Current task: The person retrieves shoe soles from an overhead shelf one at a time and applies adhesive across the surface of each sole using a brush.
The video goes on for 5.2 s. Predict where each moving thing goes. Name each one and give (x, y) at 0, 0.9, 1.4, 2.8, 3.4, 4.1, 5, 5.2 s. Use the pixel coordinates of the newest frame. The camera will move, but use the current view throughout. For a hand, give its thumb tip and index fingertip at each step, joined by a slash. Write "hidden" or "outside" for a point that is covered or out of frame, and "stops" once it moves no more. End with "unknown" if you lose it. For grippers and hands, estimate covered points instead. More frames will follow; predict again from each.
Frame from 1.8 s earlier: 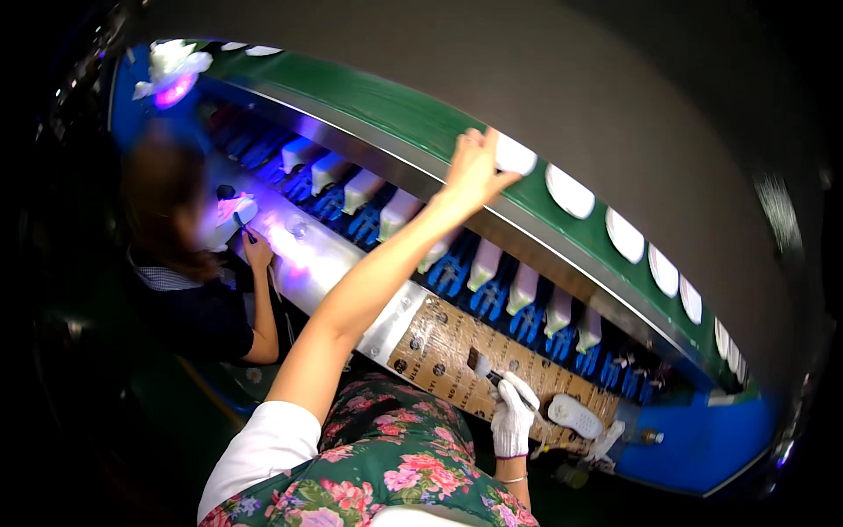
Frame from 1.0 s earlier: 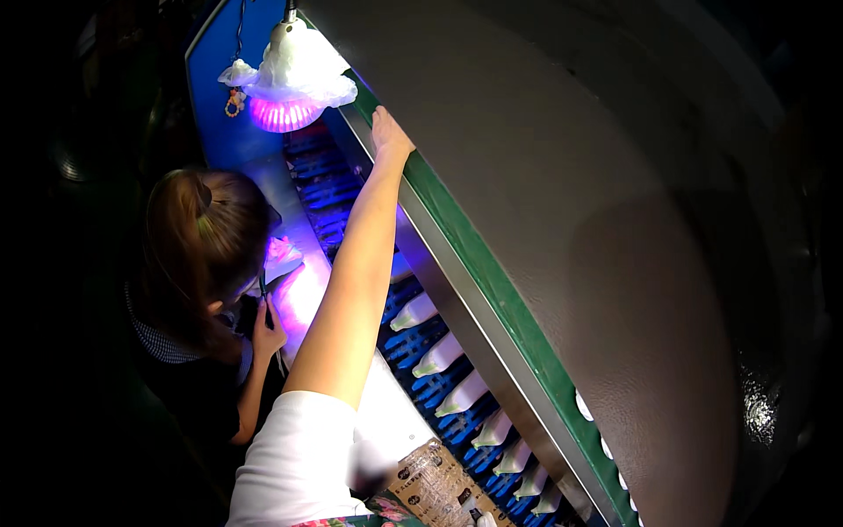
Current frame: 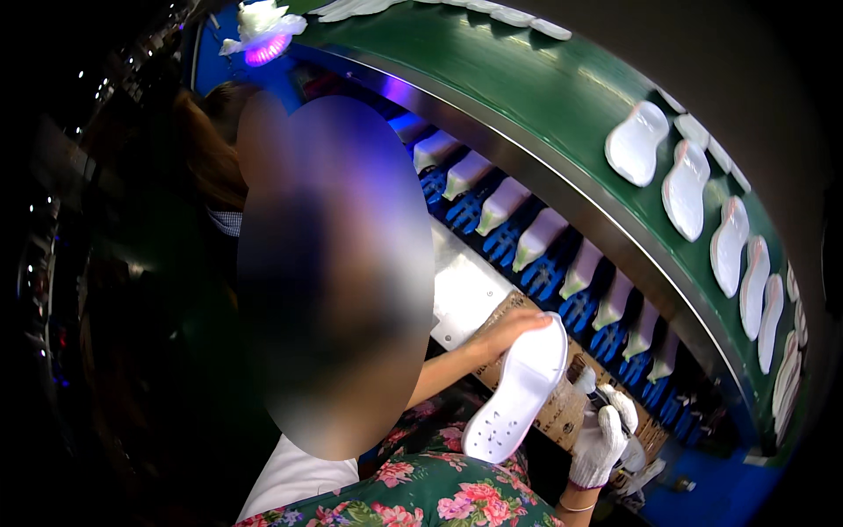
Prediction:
white shoe sole: (519, 387) (578, 413) (573, 411) (600, 420) (595, 407) (601, 416) (566, 414) (559, 416)
black-handled glue brush: (595, 393) (615, 408) (596, 410) (606, 398) (611, 388) (625, 393) (584, 400) (578, 404)
left hand: (547, 320)/(551, 328) (551, 373)/(584, 384) (532, 357)/(583, 381) (580, 418)/(599, 383) (507, 476)/(551, 417) (549, 456)/(559, 411) (589, 348)/(592, 314) (575, 311)/(590, 316)
right hand: (605, 414)/(618, 395) (607, 408)/(619, 404) (593, 425)/(606, 416) (611, 416)/(614, 396) (618, 403)/(622, 384) (635, 409)/(634, 384) (595, 415)/(591, 385) (590, 415)/(585, 388)

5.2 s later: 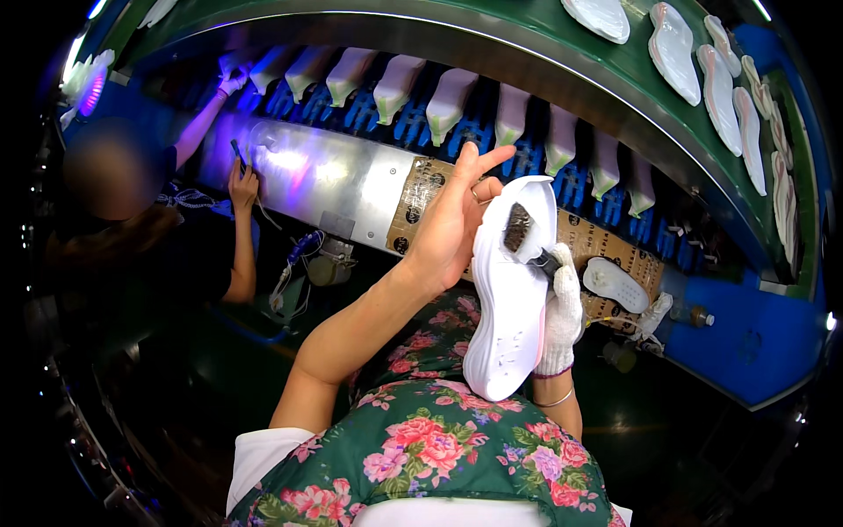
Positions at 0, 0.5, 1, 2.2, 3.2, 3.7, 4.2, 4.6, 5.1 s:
white shoe sole: (511, 289) (506, 285) (513, 282) (488, 248) (479, 230) (458, 190) (462, 178) (490, 186) (510, 251)
black-handled glue brush: (543, 262) (537, 259) (541, 258) (517, 241) (508, 267) (481, 303) (487, 302) (473, 307) (458, 321)
left hand: (480, 152)/(512, 155) (487, 175)/(476, 137) (410, 8)/outside (433, 215)/(506, 217) (414, 200)/(500, 201) (386, 180)/(501, 212) (392, 158)/(503, 185) (427, 141)/(518, 173) (535, 208)/(526, 224)
right hand: (562, 272)/(544, 241) (555, 274)/(538, 246) (561, 267)/(550, 242) (517, 265)/(530, 241) (512, 295)/(512, 285) (489, 320)/(493, 307) (480, 317)/(479, 307) (472, 330)/(466, 319) (469, 346)/(470, 329)

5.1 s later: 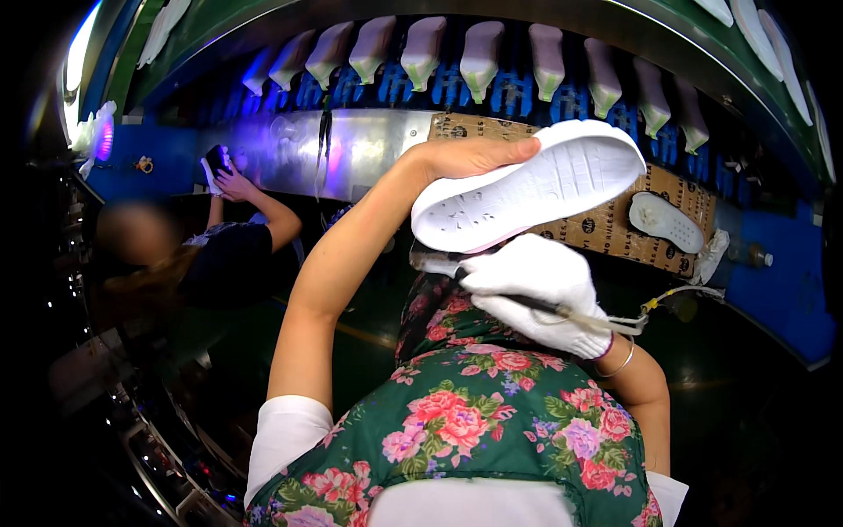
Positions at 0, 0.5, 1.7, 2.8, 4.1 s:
white shoe sole: (529, 191) (514, 200) (486, 167) (509, 167) (468, 117)
black-handled glue brush: (466, 274) (486, 253) (516, 213) (523, 192) (493, 231)
left hand: (543, 136)/(548, 160) (557, 173)/(530, 172) (424, 179)/(501, 147) (458, 179)/(545, 164) (406, 143)/(516, 118)
right hand: (483, 302)/(478, 282) (494, 274)/(485, 260) (528, 240)/(529, 222) (526, 230)/(530, 207) (517, 252)/(520, 235)

